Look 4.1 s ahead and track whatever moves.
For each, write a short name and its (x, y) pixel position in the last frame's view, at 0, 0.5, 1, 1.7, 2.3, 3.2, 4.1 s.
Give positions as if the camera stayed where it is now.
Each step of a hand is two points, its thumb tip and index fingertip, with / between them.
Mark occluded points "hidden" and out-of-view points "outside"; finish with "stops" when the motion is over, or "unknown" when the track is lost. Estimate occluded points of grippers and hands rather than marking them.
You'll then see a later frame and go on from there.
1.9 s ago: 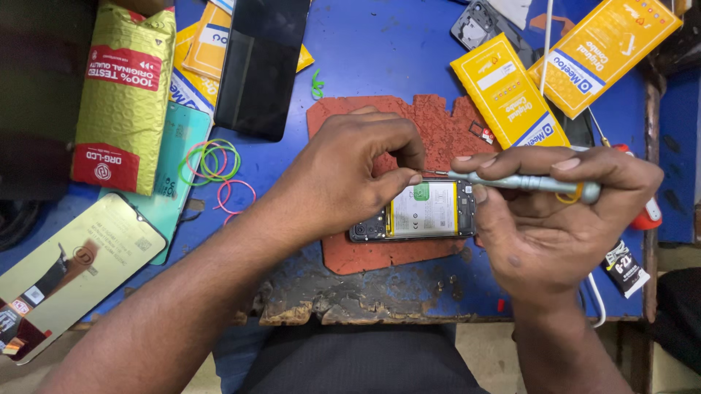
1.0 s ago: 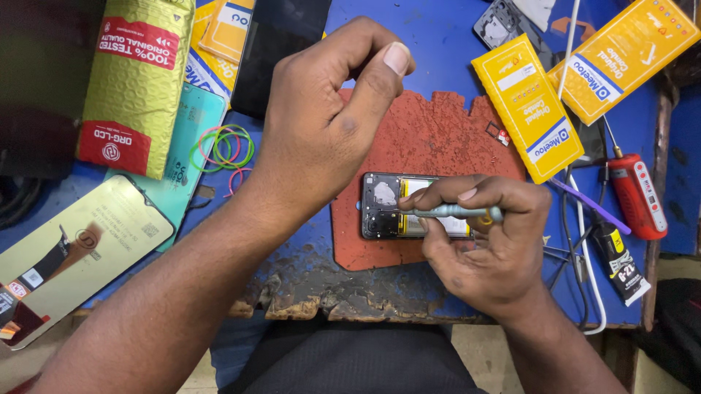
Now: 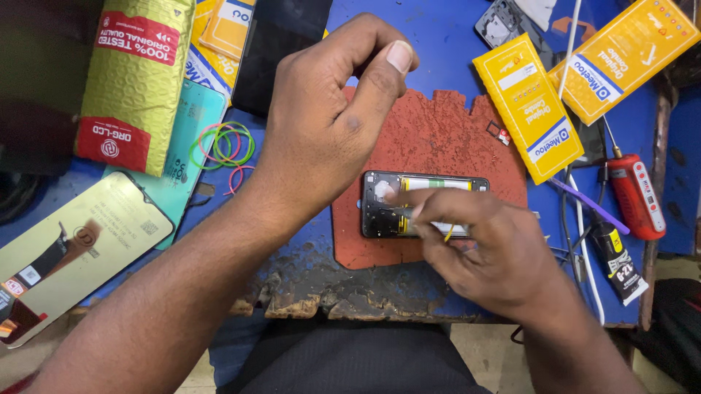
light blue precision screwdriver: (446, 209) (442, 212) (438, 215) (586, 163) (570, 162) (555, 172) (543, 180)
left hand: (398, 50)/(404, 67) (405, 49)/(407, 63) (404, 53)/(405, 70) (409, 67)/(412, 79) (404, 65)/(405, 80) (442, 188)/(442, 163) (432, 175)/(429, 157)
right hand: (418, 231)/(437, 211) (410, 227)/(416, 208) (407, 222)/(427, 204) (559, 165)/(628, 152) (548, 167)/(611, 152) (521, 167)/(601, 167) (504, 176)/(578, 174)

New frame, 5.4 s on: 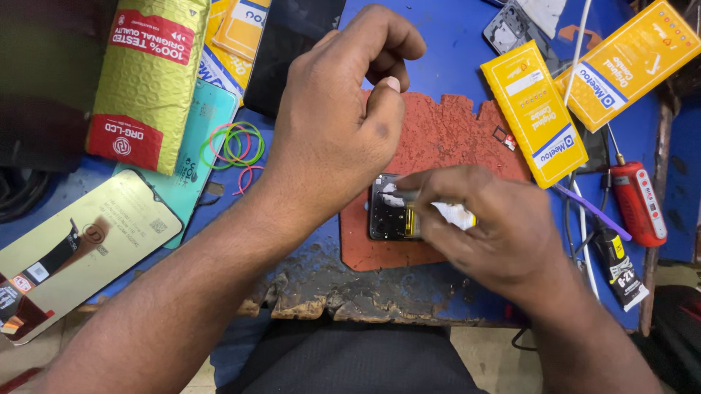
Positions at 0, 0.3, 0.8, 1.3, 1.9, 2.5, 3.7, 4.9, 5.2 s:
light blue precision screwdriver: (410, 196) (429, 185) (415, 184) (422, 192) (600, 165) (592, 182) (431, 242) hidden hidden
left hand: (387, 83)/(407, 53) (385, 80)/(406, 49) (383, 84)/(404, 56) (387, 81)/(412, 52) (396, 88)/(425, 64) (397, 94)/(426, 71) (387, 80)/(405, 74) (388, 85)/(415, 67) (386, 83)/(410, 64)
right hand: (411, 207)/(432, 179) (401, 196)/(424, 167) (404, 211)/(418, 181) (402, 207)/(413, 171) (571, 164)/(644, 152) (561, 178)/(635, 172) (407, 245)/(448, 234) (395, 263)/(415, 247) (393, 261)/(408, 237)

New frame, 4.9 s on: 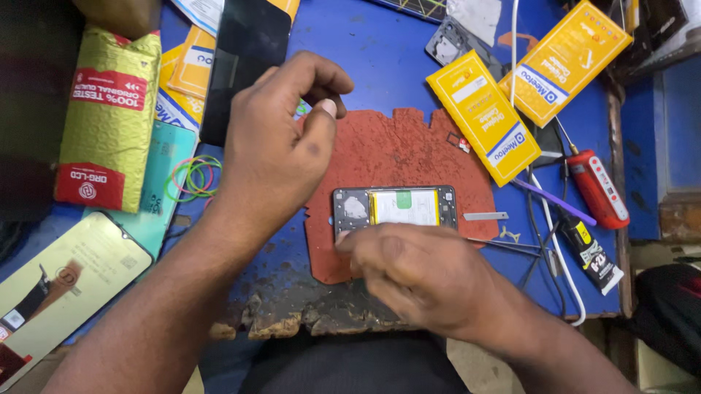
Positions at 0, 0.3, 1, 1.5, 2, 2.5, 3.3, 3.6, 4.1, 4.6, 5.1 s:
red electric glue remover tool: (597, 189) (597, 189) (604, 176) (532, 233) (432, 313) (421, 304) (419, 304) (418, 304) (418, 304) (425, 307) (416, 302)
left hand: (319, 104)/(339, 86) (317, 103)/(335, 84) (325, 98)/(342, 82) (200, 83)/(204, 66) (343, 318)/(361, 273) (360, 311)/(354, 256) (361, 313)/(354, 255) (361, 314)/(354, 256) (362, 315)/(357, 259) stops
right hand: (351, 263)/(363, 245) (351, 262)/(360, 237) (575, 176)/(599, 143) (617, 220)/(630, 189) (418, 323)/(422, 272) (415, 317)/(416, 268) (414, 317)/(413, 271) (414, 317)/(413, 271) (414, 314)/(415, 270) (421, 318)/(422, 275) (415, 313)/(414, 269)

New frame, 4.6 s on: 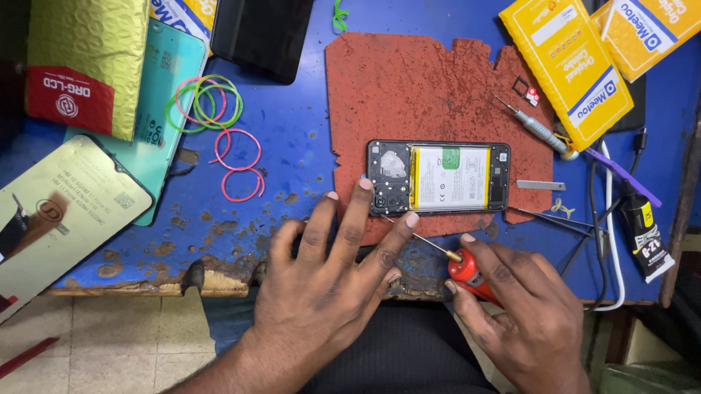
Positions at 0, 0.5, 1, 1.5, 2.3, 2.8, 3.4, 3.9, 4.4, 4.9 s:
red electric glue remover tool: (478, 279) (472, 273) (468, 268) (470, 271) (471, 251) (472, 243) (475, 235) (471, 243) (469, 254) (484, 235)
left hand: (393, 274)/(413, 214) (393, 275)/(406, 213) (393, 272)/(404, 205) (392, 270)/(406, 210) (396, 269)/(408, 200) (410, 261)/(414, 190) (426, 251)/(420, 171) (421, 251)/(414, 179) (418, 253)/(408, 186) (405, 241)/(396, 166)
right hand: (455, 286)/(468, 240) (451, 280)/(464, 232) (450, 279)/(463, 225) (449, 284)/(464, 231) (453, 266)/(468, 207) (454, 255)/(466, 201) (455, 248)/(472, 193) (453, 254)/(464, 200) (449, 269)/(461, 210) (465, 247)/(481, 191)

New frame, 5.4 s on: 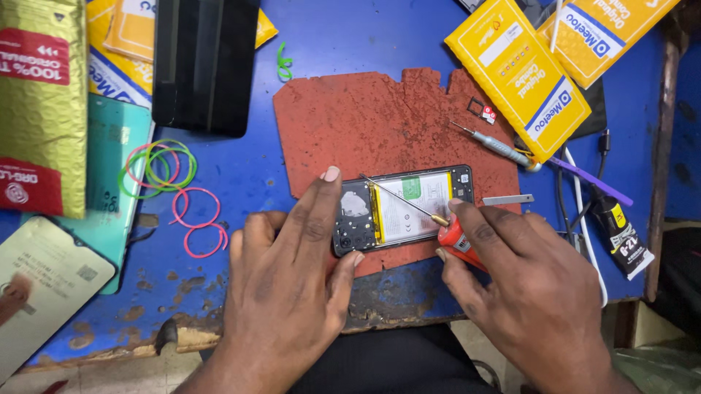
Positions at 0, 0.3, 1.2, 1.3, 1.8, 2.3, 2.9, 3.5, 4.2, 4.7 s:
red electric glue remover tool: (466, 245) (477, 243) (593, 215) (594, 215) (597, 211) (601, 200) (598, 186) (564, 182) (514, 183) (481, 183)
right hand: (446, 258)/(461, 205) (458, 257)/(475, 206) (572, 227)/(579, 181) (577, 229)/(582, 183) (577, 227)/(582, 178) (582, 215)/(584, 167) (588, 201)/(573, 151) (559, 201)/(544, 151) (511, 198)/(494, 154) (484, 204)/(460, 149)

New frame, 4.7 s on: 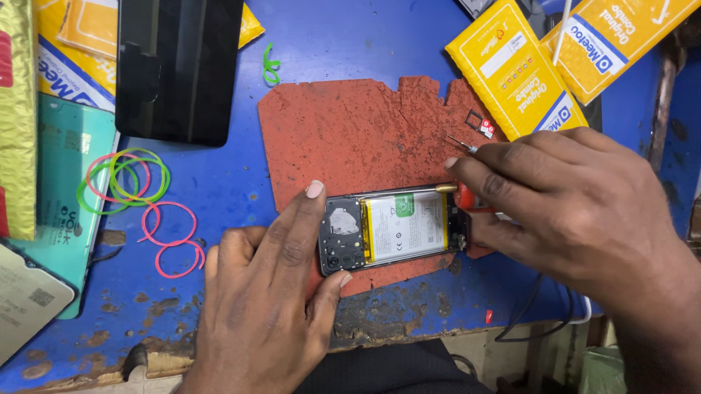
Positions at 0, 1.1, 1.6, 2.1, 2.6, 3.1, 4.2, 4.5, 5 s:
red electric glue remover tool: (479, 198) (599, 239) (570, 262) (561, 274) (547, 264) (531, 265) (476, 269) (468, 271) (512, 266)
opened smartphone with exposed battery: (392, 227) (410, 219) (410, 219) (410, 219) (404, 215) (401, 215) (400, 227) stops
left hand: (341, 284)/(308, 186) (351, 277)/(332, 226) (473, 264)/(480, 248) (287, 184)/(295, 170) (346, 263)/(348, 191) (332, 269)/(348, 185) (321, 282)/(346, 194) stops
right hand: (480, 218)/(458, 162) (559, 253)/(589, 198) (543, 275)/(558, 230) (534, 284)/(550, 243) (528, 280)/(536, 239) (517, 277)/(519, 239) (475, 285)/(463, 241) (466, 285)/(454, 243) (509, 289)/(503, 242)

